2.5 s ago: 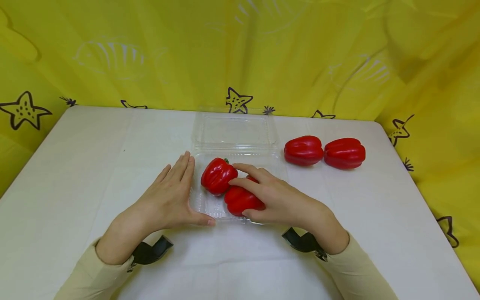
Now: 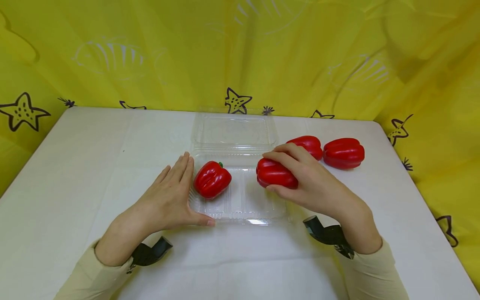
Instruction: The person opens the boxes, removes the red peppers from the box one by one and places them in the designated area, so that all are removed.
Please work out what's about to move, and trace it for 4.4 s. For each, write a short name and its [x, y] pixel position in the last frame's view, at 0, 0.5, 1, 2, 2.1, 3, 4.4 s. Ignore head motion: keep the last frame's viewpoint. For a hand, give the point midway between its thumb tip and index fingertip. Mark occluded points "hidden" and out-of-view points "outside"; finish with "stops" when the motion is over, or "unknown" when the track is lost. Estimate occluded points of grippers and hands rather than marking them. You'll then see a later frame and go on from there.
red bell pepper: [278, 173] [288, 171] [291, 174] [311, 169] [312, 170] [311, 184] [308, 186]
right hand: [270, 175] [279, 169] [281, 166] [303, 167] [304, 170] [302, 182] [307, 182]

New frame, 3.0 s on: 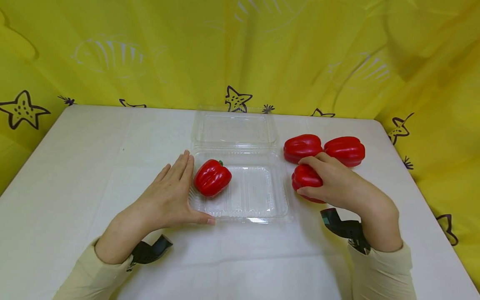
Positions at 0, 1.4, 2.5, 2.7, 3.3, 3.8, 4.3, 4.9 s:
red bell pepper: [212, 178] [212, 178] [212, 178] [212, 178] [212, 178] [221, 181] [225, 183] [233, 185]
right hand: [302, 181] [308, 181] [247, 177] [235, 182] [217, 189] [222, 189] [227, 185] [231, 189]

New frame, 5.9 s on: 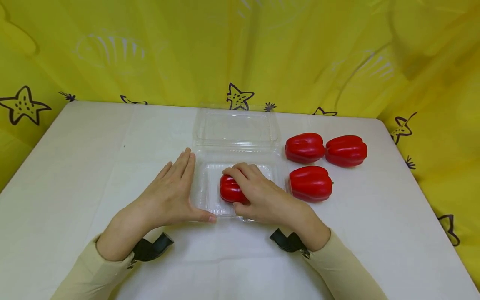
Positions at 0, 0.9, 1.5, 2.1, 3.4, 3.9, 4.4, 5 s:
red bell pepper: [238, 187] [243, 184] [262, 175] [284, 168] [339, 161] [356, 166] [354, 172] [349, 179]
right hand: [232, 190] [233, 188] [249, 174] [272, 168] [334, 162] [349, 166] [348, 173] [344, 182]

